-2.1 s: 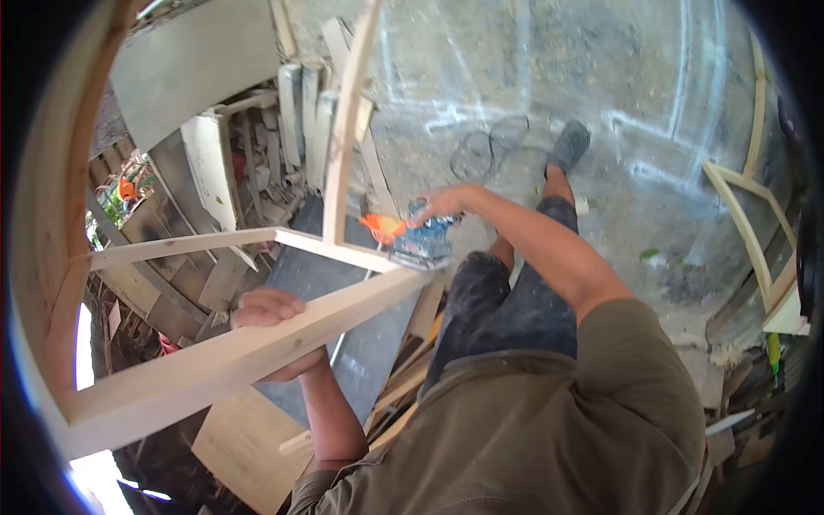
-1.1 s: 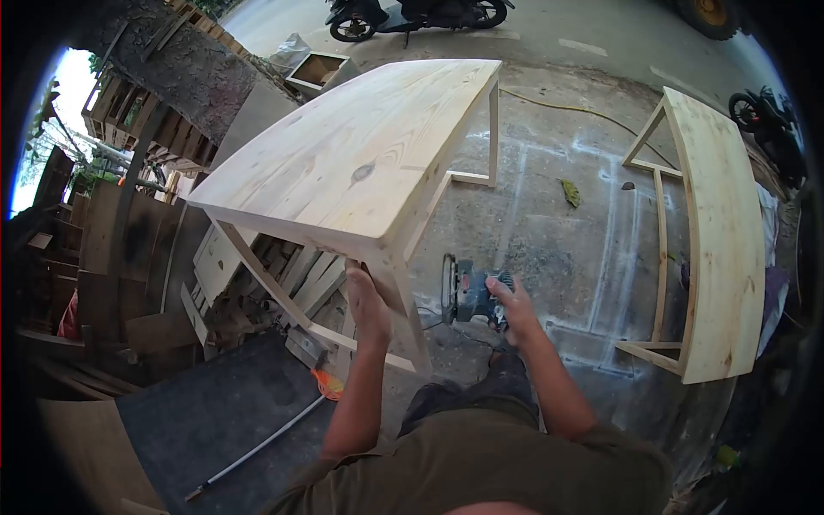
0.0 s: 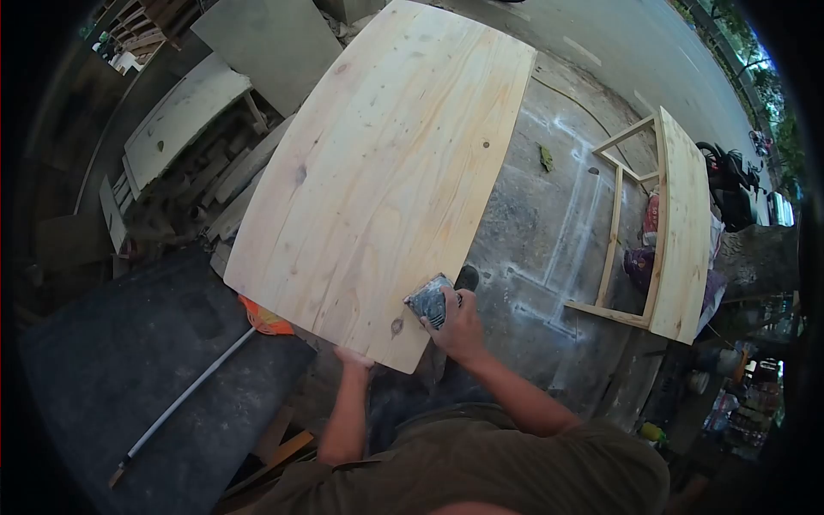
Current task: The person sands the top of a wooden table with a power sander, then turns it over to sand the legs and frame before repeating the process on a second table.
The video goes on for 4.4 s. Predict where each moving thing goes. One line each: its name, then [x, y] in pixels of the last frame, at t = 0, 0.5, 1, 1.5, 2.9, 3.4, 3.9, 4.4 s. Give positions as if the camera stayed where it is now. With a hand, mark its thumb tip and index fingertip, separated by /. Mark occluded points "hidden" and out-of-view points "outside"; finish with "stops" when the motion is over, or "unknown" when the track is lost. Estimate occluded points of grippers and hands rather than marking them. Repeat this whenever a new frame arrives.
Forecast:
blue power sander: [434, 304] [493, 169] [470, 290] [525, 102] [528, 38] [533, 61] [527, 42] [513, 29]
pale pine wooden table: [384, 178] [385, 174] [424, 88] stops
left hand: [339, 323]/[354, 304] [330, 323]/[322, 335] [405, 279]/[378, 256] [456, 104]/[426, 100] stops
right hand: [428, 320]/[446, 286] [486, 171]/[511, 149] [459, 308]/[489, 282] [522, 112]/[529, 88] [528, 43]/[530, 22] [536, 69]/[537, 47] [529, 46]/[535, 29] [514, 29]/[523, 14]

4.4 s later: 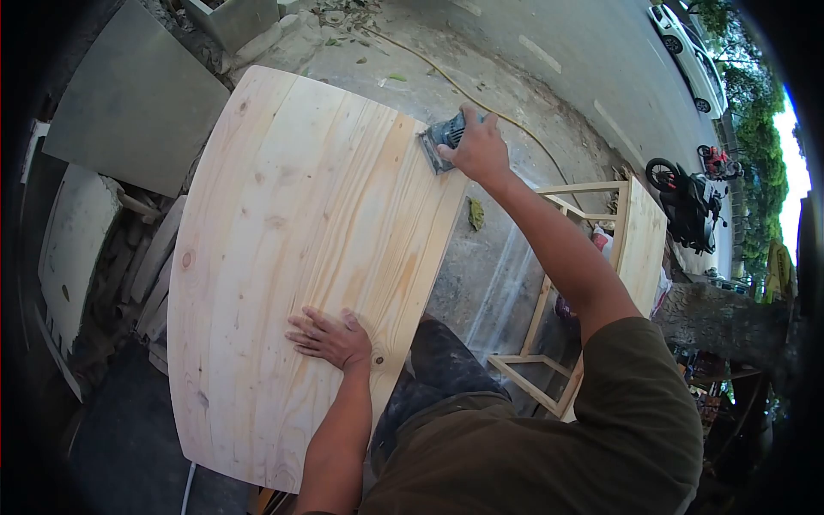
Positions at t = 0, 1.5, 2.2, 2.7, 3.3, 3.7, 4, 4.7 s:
blue power sander: [443, 140] [458, 143] [478, 185] [503, 164] [500, 169] [498, 149] [474, 234] [414, 289]
left hand: [341, 308]/[301, 305] [341, 311]/[305, 303] [475, 182]/[470, 181] [500, 153]/[492, 161] [493, 151]/[486, 162] [494, 131]/[479, 137] [460, 232]/[457, 236] [402, 300]/[397, 297]
right hand: [444, 143]/[468, 103] [458, 147]/[480, 110] [476, 214]/[475, 197] [495, 185]/[494, 176] [490, 186]/[488, 176] [485, 157]/[486, 149] [466, 260]/[465, 243] [422, 328]/[407, 309]

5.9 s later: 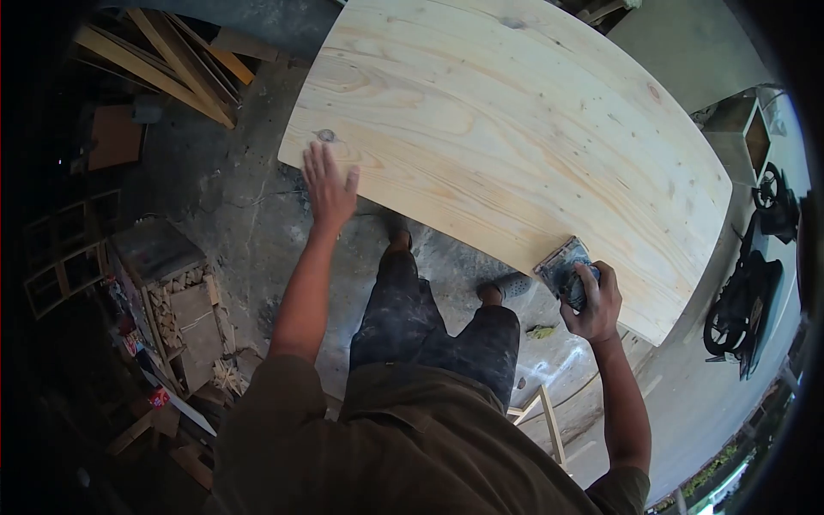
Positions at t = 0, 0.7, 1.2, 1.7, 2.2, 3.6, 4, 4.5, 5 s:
blue power sander: [568, 272] [275, 119] [503, 167] [681, 312] [665, 263] [609, 127] [713, 282] [708, 204] [465, 19]
left hand: [356, 168]/[323, 144] [236, 96]/[256, 103] [479, 130]/[501, 150] [684, 312]/[682, 290] [322, 115]/[293, 105] [604, 97]/[612, 119] [718, 272]/[714, 256] [510, 99]/[499, 60] [341, 8]/[337, 24]
right hand: [569, 299]/[579, 262] [246, 139]/[241, 112] [487, 196]/[486, 153] [674, 320]/[696, 305] [666, 273]/[691, 261] [602, 144]/[614, 110] [706, 272]/[722, 271] [707, 207]/[726, 198] [466, 43]/[460, 6]

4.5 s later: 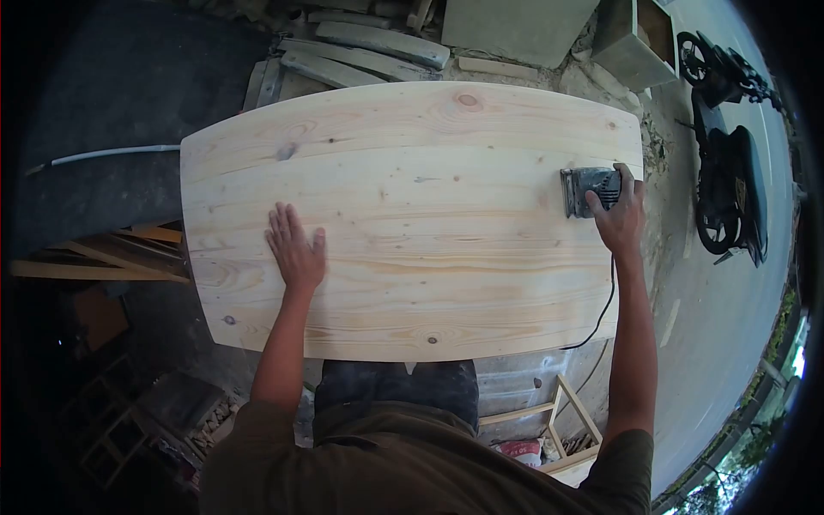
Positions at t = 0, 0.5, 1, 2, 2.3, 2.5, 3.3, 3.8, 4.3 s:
blue power sander: [592, 191] [230, 214] [190, 169] [650, 135] [565, 87] [434, 71] [153, 193] [229, 326] [492, 391]
left hand: [319, 230]/[288, 205] [183, 204]/[192, 210] [152, 177]/[170, 161] [488, 98]/[469, 67] [207, 167]/[187, 178] [194, 155]/[178, 163] [205, 299]/[201, 292] [230, 337]/[244, 330] [370, 361]/[366, 339]
right hand: [592, 196]/[617, 166] [243, 235]/[220, 205] [158, 181]/[161, 168] [649, 125]/[674, 111] [568, 84]/[584, 49] [437, 71]/[440, 29] [156, 197]/[141, 177] [224, 342]/[208, 327] [473, 392]/[507, 391]

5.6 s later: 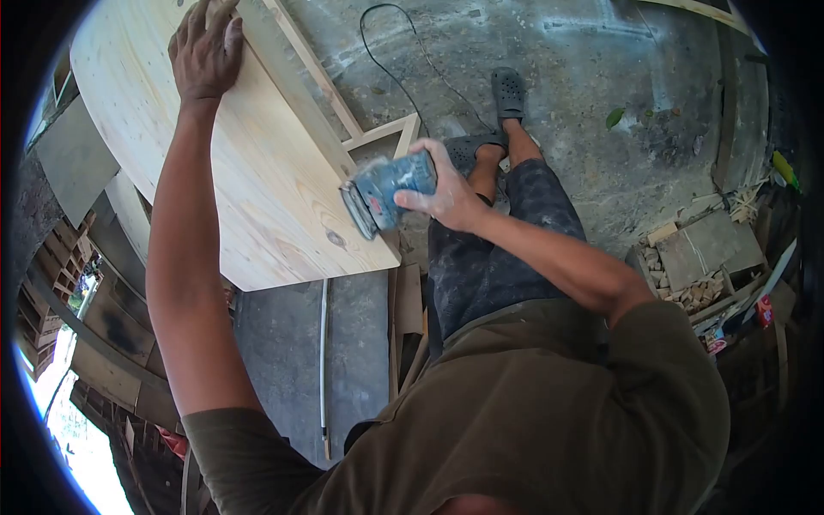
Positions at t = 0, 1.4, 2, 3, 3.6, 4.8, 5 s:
blue power sander: [388, 193] [436, 264] [351, 182] [423, 287] [330, 90] outside hidden
left hand: [236, 19]/outside [269, 58]/[266, 31] [255, 51]/[262, 23] [261, 48]/[253, 15] outside unknown
right hand: [397, 199]/[413, 152] [438, 274]/[453, 235] [355, 204]/[351, 165] [443, 288]/[447, 266] [337, 91]/[361, 43] unknown

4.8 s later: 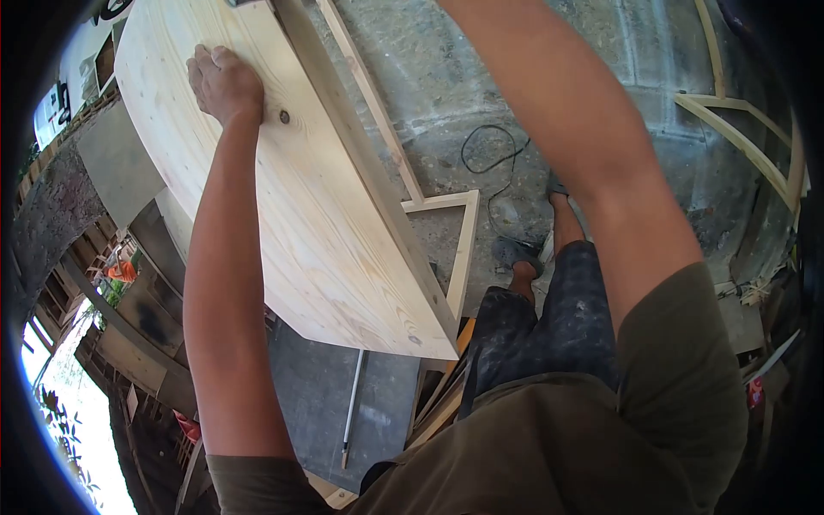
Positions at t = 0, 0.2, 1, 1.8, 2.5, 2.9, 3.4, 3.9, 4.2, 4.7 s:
blue power sander: [333, 63] [309, 21] [358, 71] outside hidden hidden hidden hidden hidden hidden
pale pine wooden table: [294, 193] [294, 193] [294, 193] [249, 102] [227, 102] [218, 82] [203, 66] [185, 55] [175, 49] [175, 49]

